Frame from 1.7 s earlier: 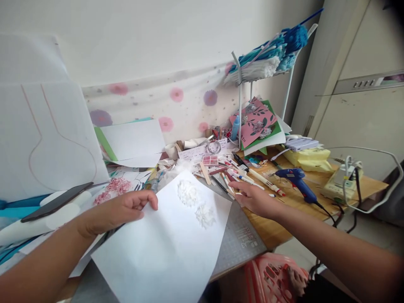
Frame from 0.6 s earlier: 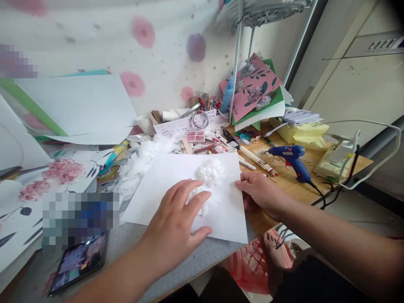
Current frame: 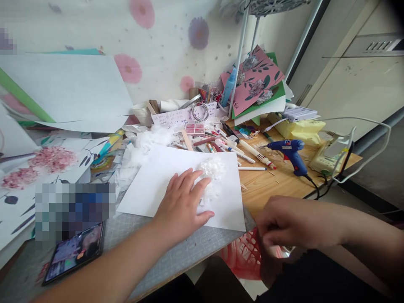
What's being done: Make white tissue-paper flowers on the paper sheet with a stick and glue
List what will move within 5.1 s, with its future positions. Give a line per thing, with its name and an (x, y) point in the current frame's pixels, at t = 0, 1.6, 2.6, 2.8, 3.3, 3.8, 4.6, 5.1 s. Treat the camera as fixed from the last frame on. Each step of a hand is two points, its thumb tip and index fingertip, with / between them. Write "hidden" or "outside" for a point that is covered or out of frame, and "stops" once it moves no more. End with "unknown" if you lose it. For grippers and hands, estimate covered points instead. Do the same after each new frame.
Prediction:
blue hot glue gun: (291, 152) (291, 152) (254, 209) (245, 225) (242, 225) (243, 224) (242, 225) (243, 228)
left hand: (208, 210)/(210, 182) (196, 197)/(211, 198) (199, 197)/(212, 195) stops
right hand: (270, 240)/(274, 253) (304, 168)/(312, 173) unknown

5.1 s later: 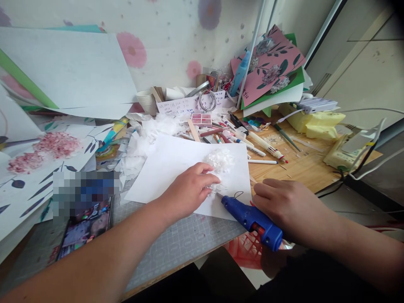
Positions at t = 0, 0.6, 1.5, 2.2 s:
blue hot glue gun: (253, 221) (258, 217) (253, 216) (303, 147)
left hand: (207, 189)/(220, 184) (206, 190)/(220, 185) (207, 191)/(220, 185) (200, 182)/(217, 176)
right hand: (256, 206)/(265, 214) (262, 210)/(267, 213) (257, 208)/(262, 213) (287, 163)/(285, 161)

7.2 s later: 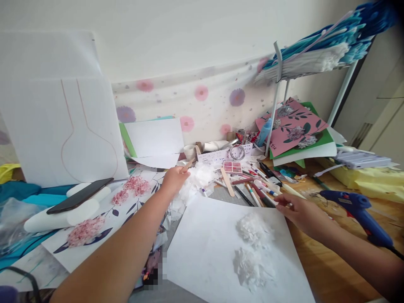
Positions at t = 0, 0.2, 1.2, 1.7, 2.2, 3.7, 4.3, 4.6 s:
pointed wooden craft stick: hidden hidden (288, 196) (322, 224) outside outside outside outside
small white tissue piece: (191, 171) (201, 178) (221, 217) (234, 229) (268, 300) (257, 285) hidden hidden
small white tissue piece: hidden hidden hidden hidden (225, 220) (225, 220) (225, 221) (243, 238)
left hand: (190, 172)/(188, 172) (202, 178)/(198, 180) (219, 215)/(211, 221) (229, 228)/(228, 231) (258, 292)/outside (247, 278)/(255, 290) (223, 219)/(220, 218) (238, 232)/(234, 235)
right hand: (275, 207)/(275, 204) (275, 201)/(271, 197) (282, 196)/(284, 192) (302, 220)/(296, 228) outside outside outside outside

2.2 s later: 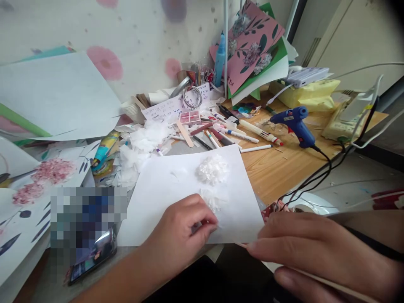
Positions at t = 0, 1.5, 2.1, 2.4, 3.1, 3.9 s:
pointed wooden craft stick: (303, 274) (232, 254) (248, 250) (309, 278) (260, 252) (286, 277)
small white tissue piece: (218, 226) (210, 217) hidden hidden hidden hidden
small white tissue piece: (174, 175) (174, 175) (179, 175) (190, 185) (214, 209) (219, 216)
left hand: (209, 224)/(216, 231) (201, 216)/(208, 221) (178, 174)/(176, 174) (187, 181)/(184, 185) (210, 202)/(206, 206) (212, 210)/(212, 216)
right hand: (279, 264)/(257, 252) (250, 269)/(233, 263) (269, 266)/(254, 264) (288, 257)/(266, 249) (255, 246)/(236, 247) (270, 265)/(256, 267)

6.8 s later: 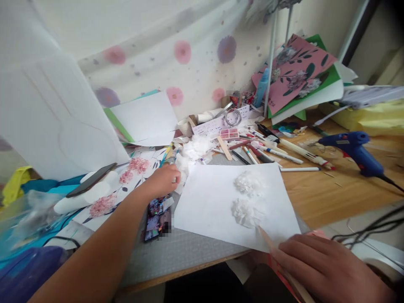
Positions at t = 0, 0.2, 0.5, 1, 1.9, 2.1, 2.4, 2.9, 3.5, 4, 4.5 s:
pointed wooden craft stick: hidden (293, 277) (299, 278) (343, 292) (304, 263) (340, 269) (317, 248) (310, 231) (311, 233) (302, 225) (304, 225)
small white tissue piece: (177, 180) (210, 184) (279, 216) (272, 224) (267, 226) (268, 219) (265, 218) stops
left hand: (181, 185)/(179, 186) (199, 181)/(199, 184) (268, 210)/(267, 212) (257, 214)/(263, 219) (252, 228)/(268, 228) (252, 230)/(266, 233) (251, 233)/(263, 237) (252, 235)/(262, 239) (252, 237)/(262, 240) (252, 237)/(261, 241) (225, 222)/(230, 228)

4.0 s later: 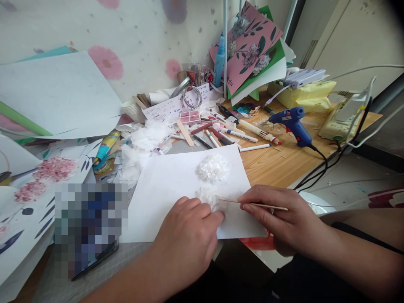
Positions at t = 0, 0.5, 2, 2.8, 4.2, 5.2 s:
pointed wooden craft stick: (254, 204) (255, 204) hidden (273, 213) (268, 217) (269, 196)
small white tissue piece: hidden hidden (116, 210) (219, 209) (219, 208) (220, 205)
left hand: (210, 228)/(220, 228) (176, 226)/(185, 229) (119, 206)/(122, 215) (219, 199)/(217, 205) (201, 210)/(211, 215) (213, 206)/(216, 203)

